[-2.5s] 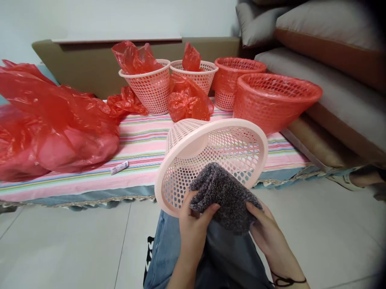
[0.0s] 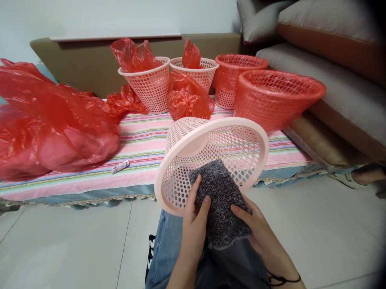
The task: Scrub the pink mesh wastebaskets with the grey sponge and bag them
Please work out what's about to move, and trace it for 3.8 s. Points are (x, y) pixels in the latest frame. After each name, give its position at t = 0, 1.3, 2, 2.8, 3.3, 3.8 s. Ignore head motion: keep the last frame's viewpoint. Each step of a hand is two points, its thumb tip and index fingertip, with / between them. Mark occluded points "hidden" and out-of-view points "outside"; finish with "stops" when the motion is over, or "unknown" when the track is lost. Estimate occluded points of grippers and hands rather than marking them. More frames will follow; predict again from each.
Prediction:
grey sponge cloth: (220, 203) (192, 167) (190, 167) (195, 168) (191, 170) (190, 170)
left hand: (208, 196)/(201, 178) (172, 188)/(163, 172) (173, 194)/(147, 180) (167, 197)/(167, 186) (167, 198)/(167, 186) (166, 200)/(167, 189)
right hand: (230, 201)/(225, 188) (180, 167)/(184, 156) (190, 174)/(189, 168) (205, 159)/(199, 155) (179, 167)/(184, 154) (182, 171)/(184, 157)

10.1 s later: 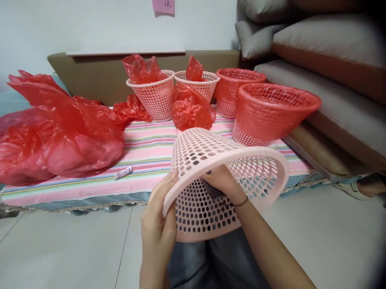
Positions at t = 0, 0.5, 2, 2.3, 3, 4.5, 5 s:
pink mesh wastebasket: (221, 181) (219, 175) (214, 170) stops
grey sponge cloth: (212, 186) (198, 183) hidden hidden (197, 206) (229, 212) (227, 211)
left hand: (175, 198)/(178, 178) (181, 193)/(179, 175) (175, 185)/(170, 174) (175, 187)/(171, 174) (175, 189)/(170, 177) (205, 193)/(209, 201) (204, 193)/(205, 195)
right hand: (199, 172)/(196, 158) (186, 173)/(185, 161) unknown

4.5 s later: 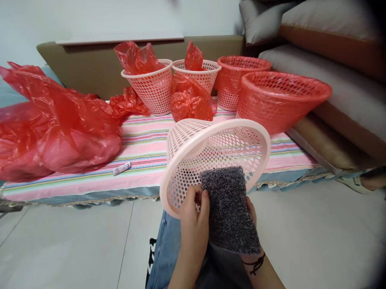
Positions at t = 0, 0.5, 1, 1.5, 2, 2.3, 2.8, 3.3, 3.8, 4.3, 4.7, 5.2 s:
grey sponge cloth: (228, 209) (227, 208) (230, 210) (225, 211) (220, 210) (218, 210) (230, 211) (230, 214) (225, 212) (224, 203) (230, 202) (220, 161)
left hand: (203, 190)/(207, 198) (202, 190)/(203, 192) (203, 189)/(195, 179) (203, 192)/(197, 183) (198, 188)/(207, 186) (201, 190)/(204, 180) (211, 195)/(201, 177) (216, 199)/(211, 200) (216, 198)/(203, 190) (204, 197)/(205, 184) (221, 198)/(213, 174) (179, 195)/(157, 184)
right hand: (241, 195)/(224, 192) (242, 196)/(228, 193) (238, 190)/(222, 189) (231, 190)/(216, 190) (231, 200)/(221, 197) (226, 202)/(217, 195) (235, 200)/(226, 198) (231, 200)/(226, 201) (230, 201)/(224, 197) (231, 196)/(226, 183) (231, 199)/(231, 181) (219, 156)/(218, 148)

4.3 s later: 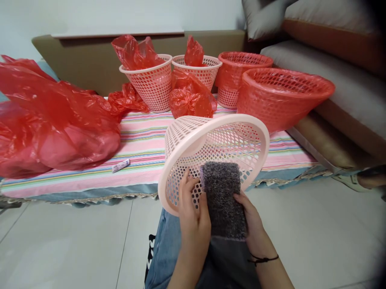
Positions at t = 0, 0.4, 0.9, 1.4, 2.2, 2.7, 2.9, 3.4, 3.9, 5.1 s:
pink mesh wastebasket: (212, 161) (212, 161) (212, 161) (212, 164) (214, 163) (215, 164) (214, 164) (215, 165) (216, 165) (222, 172)
grey sponge cloth: (223, 200) (229, 200) (219, 158) (195, 167) (196, 165) (196, 166) (196, 165) (196, 169) (200, 193) (201, 167)
left hand: (203, 194)/(204, 182) (220, 195)/(212, 172) (177, 192)/(155, 181) (171, 188)/(163, 171) (172, 186)/(164, 171) (176, 182)/(170, 166) (175, 183)/(168, 167) (173, 184)/(168, 168) (175, 185)/(170, 168) (181, 190)/(166, 169)
right hand: (230, 193)/(225, 181) (230, 197)/(230, 178) (219, 153)/(217, 145) (191, 160)/(191, 159) (186, 166)/(186, 154) (185, 166)/(191, 150) (184, 165)/(195, 149) (188, 170)/(189, 158) (199, 202)/(194, 180) (193, 167)/(196, 156)

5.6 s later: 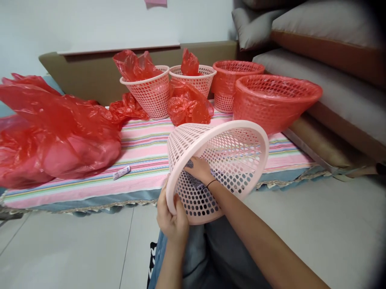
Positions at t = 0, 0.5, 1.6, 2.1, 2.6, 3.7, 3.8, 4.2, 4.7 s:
grey sponge cloth: (194, 172) (189, 171) (204, 175) (195, 171) (196, 171) (198, 171) (198, 171) (198, 172) (203, 198)
left hand: (177, 195)/(166, 184) (173, 189)/(168, 174) (167, 188)/(165, 171) (174, 191)/(163, 176) (176, 195)/(162, 186) (173, 190)/(165, 176) (175, 193)/(165, 178) (165, 196)/(163, 181) (164, 198)/(164, 184)
right hand: (185, 166)/(188, 158) (179, 163)/(182, 160) (197, 168)/(196, 158) (187, 167)/(190, 158) (189, 168)/(189, 160) (191, 165)/(190, 156) (189, 166)/(189, 157) (188, 167)/(190, 158) (202, 202)/(198, 186)

